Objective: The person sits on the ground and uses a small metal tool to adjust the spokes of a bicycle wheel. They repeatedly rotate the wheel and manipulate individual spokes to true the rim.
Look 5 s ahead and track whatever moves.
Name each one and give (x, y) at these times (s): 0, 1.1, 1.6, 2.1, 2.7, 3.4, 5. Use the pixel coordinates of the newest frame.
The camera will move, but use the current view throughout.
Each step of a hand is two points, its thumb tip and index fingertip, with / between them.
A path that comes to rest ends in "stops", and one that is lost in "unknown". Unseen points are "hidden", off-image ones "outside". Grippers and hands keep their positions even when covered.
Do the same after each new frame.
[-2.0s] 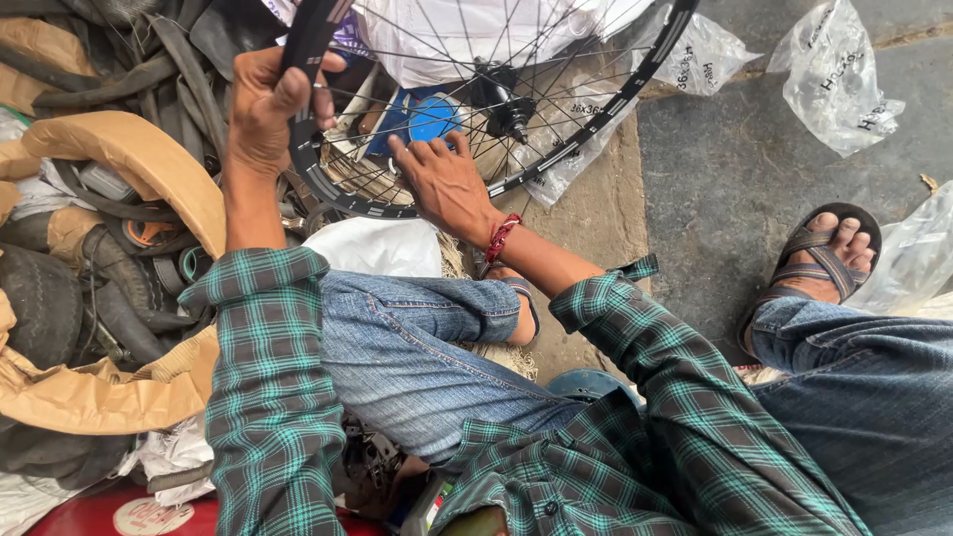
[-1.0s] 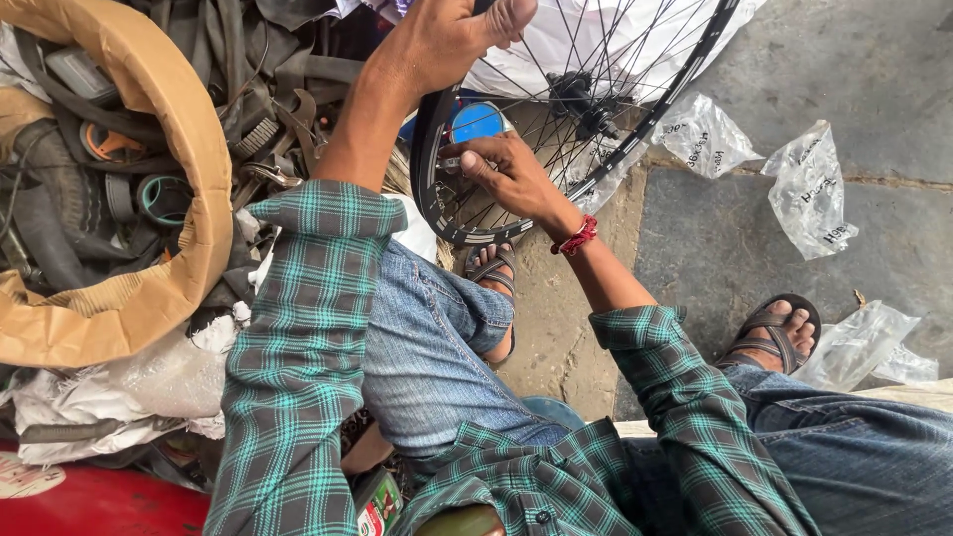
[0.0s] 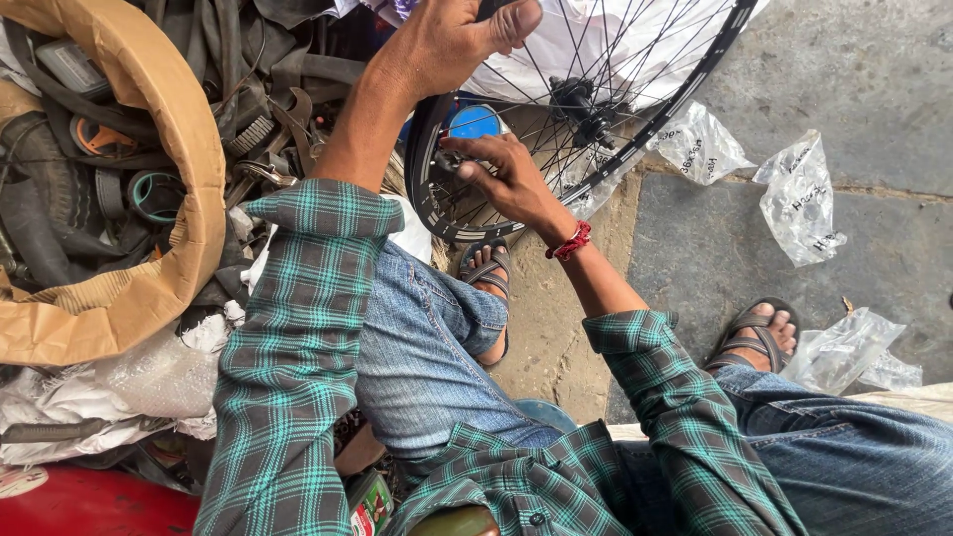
small round metal spoke wrench: (448, 159) (443, 163) (444, 163) (448, 163) (451, 164) (450, 172) (470, 176)
right hand: (456, 170)/(445, 145) (452, 176)/(459, 164) (448, 175)/(444, 152) (448, 188)/(445, 157) (455, 182)/(457, 164) (450, 183)/(463, 175) (467, 196)/(459, 160)

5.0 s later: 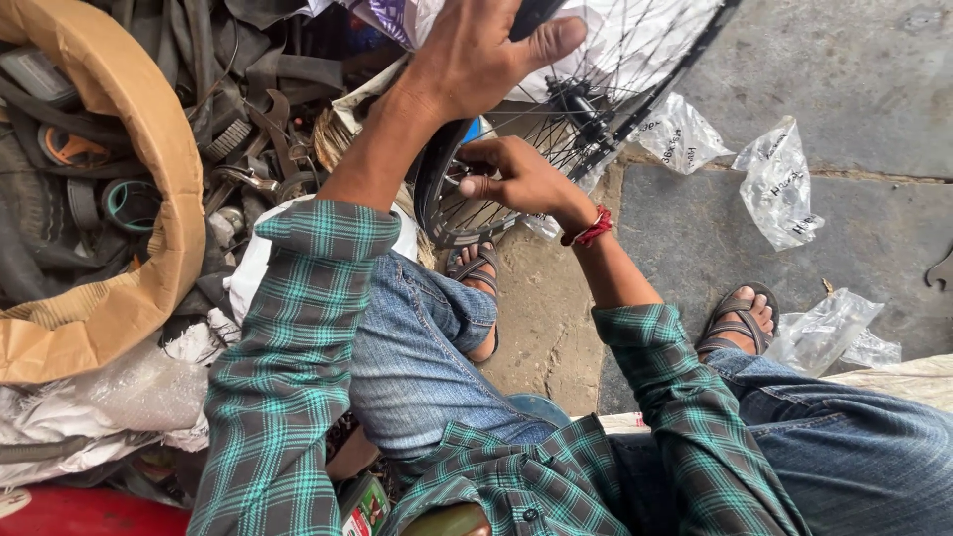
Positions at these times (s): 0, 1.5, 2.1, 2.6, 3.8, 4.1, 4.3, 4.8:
small round metal spoke wrench: (457, 173) (510, 78) (455, 128) (451, 135) (454, 124) (450, 123) (447, 128) (455, 125)
right hand: (455, 194)/(445, 157) (517, 95)/(517, 84) (458, 152)/(455, 128) (456, 150)/(452, 130) (453, 136)/(454, 103) (454, 148)/(456, 140) (435, 150)/(463, 119) (452, 148)/(467, 107)

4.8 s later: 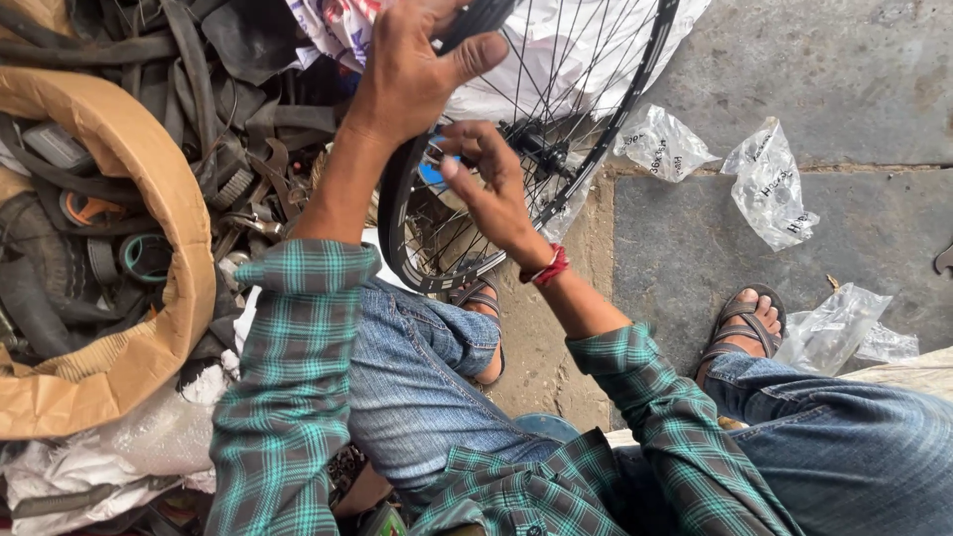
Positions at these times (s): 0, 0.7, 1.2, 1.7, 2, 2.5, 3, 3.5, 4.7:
small round metal spoke wrench: (436, 150) (431, 150) (458, 161) (420, 176) (425, 178) (427, 175) (432, 183) (422, 168) (459, 175)
left hand: (502, 56)/(498, 13) (496, 49)/outside (492, 57)/(486, 1) (497, 53)/(494, 10) (503, 54)/(500, 13) (492, 61)/(491, 29) (513, 57)/(510, 19) (499, 59)/(472, 39) unknown
right hand: (436, 172)/(446, 133) (430, 173)/(438, 165) (459, 179)/(463, 171) (443, 194)/(432, 180) (427, 190)/(430, 157) (421, 199)/(423, 162) (427, 184)/(443, 168) (417, 195)/(423, 152) (456, 189)/(457, 188)

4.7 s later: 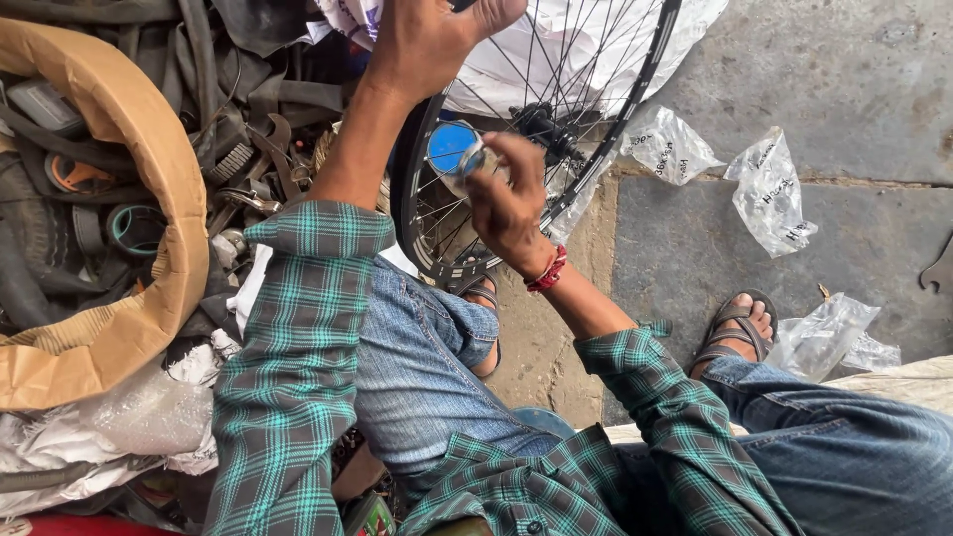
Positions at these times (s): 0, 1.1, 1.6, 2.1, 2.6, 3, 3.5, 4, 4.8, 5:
black spoked bicycle wheel: hidden (549, 121) (559, 124) (557, 122) (570, 121) (594, 124) (601, 117) (582, 119) stops
small round metal spoke wrench: (475, 164) (435, 184) (432, 187) (431, 186) (439, 183) (484, 148) (557, 90) (506, 113) (497, 101) (491, 99)
right hand: (470, 178)/(472, 177) (433, 199)/(442, 171) (435, 210)/(435, 164) (429, 210)/(445, 198) (438, 185)/(440, 167) (496, 112)/(503, 95) (544, 83)/(568, 80) (517, 101)/(518, 92) (515, 110)/(490, 96) (497, 121)/(499, 82)

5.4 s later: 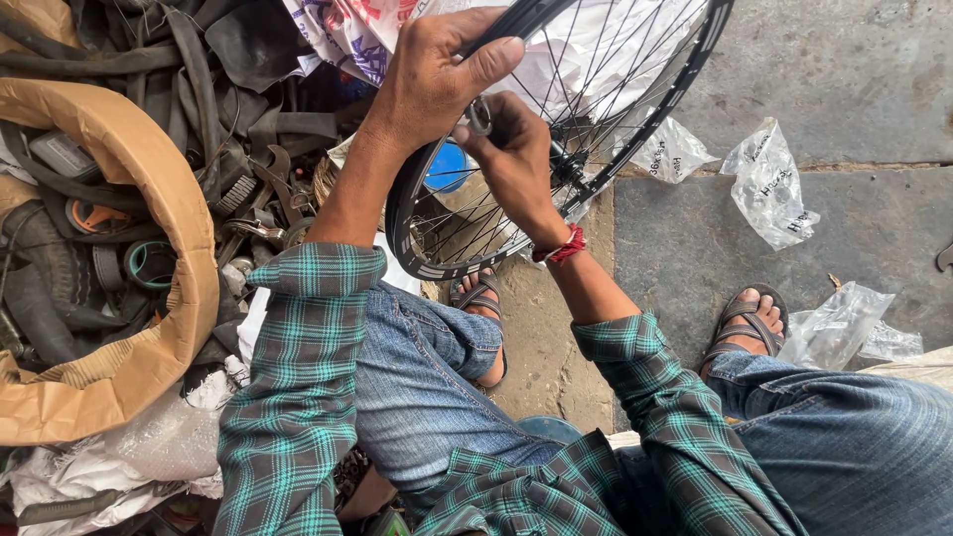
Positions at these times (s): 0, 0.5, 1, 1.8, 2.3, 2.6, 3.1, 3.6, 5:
small round metal spoke wrench: (478, 116) (484, 114) (485, 120) (480, 112) (451, 136) (447, 135) (446, 135) (442, 154) (467, 161)
left hand: (515, 51)/(517, 21) (516, 49)/(518, 24) (525, 48)/(526, 15) (520, 44)/outside (489, 32)/(502, 8) (497, 36)/(503, 26) (501, 39)/(510, 17) (503, 33)/(495, 21) (523, 55)/(522, 44)
right hand: (458, 129)/(471, 122) (504, 106)/(490, 119) (456, 119)/(464, 106) (468, 137)/(483, 128) (452, 160)/(456, 145) (447, 160)/(450, 141) (445, 162)/(448, 147) (431, 158)/(463, 113) (449, 165)/(481, 139)

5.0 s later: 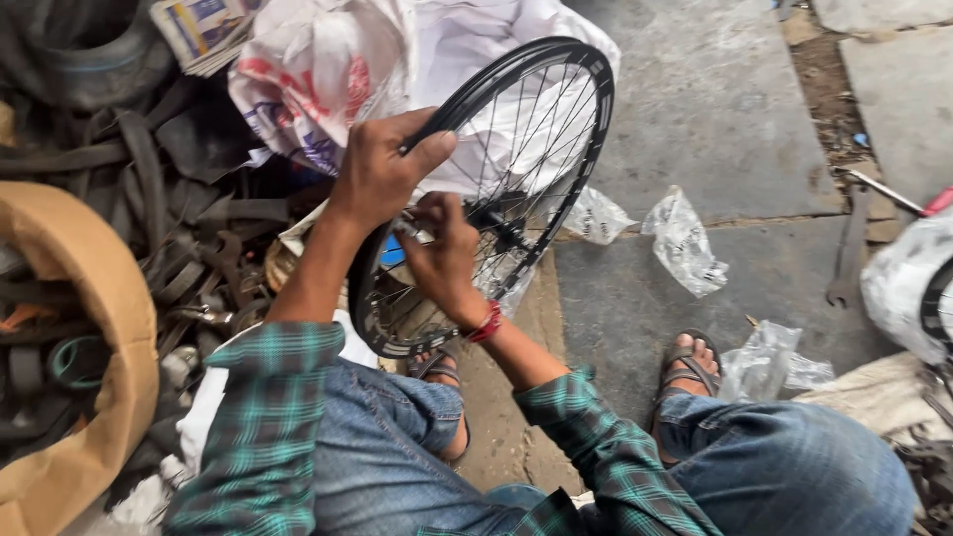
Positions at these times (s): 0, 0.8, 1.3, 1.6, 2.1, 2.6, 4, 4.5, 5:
small round metal spoke wrench: (412, 223) (399, 219) (408, 219) (397, 224) (403, 233) (411, 232) (391, 240) (396, 238) (390, 232)
left hand: (452, 135)/(452, 125) (442, 132)/(442, 117) (453, 131)/(455, 123) (434, 128)/(434, 105) (450, 131)/(455, 113) (434, 126)/(435, 108) (436, 129)/(434, 107) (445, 136)/(444, 108) (430, 128)/(429, 104)
right hand: (397, 227)/(424, 203) (386, 240)/(394, 231) (404, 220)/(423, 218) (402, 231)/(409, 227) (412, 238)/(419, 230) (419, 227)/(423, 219) (392, 256)/(390, 231) (396, 241)/(397, 225) (380, 259)/(392, 230)

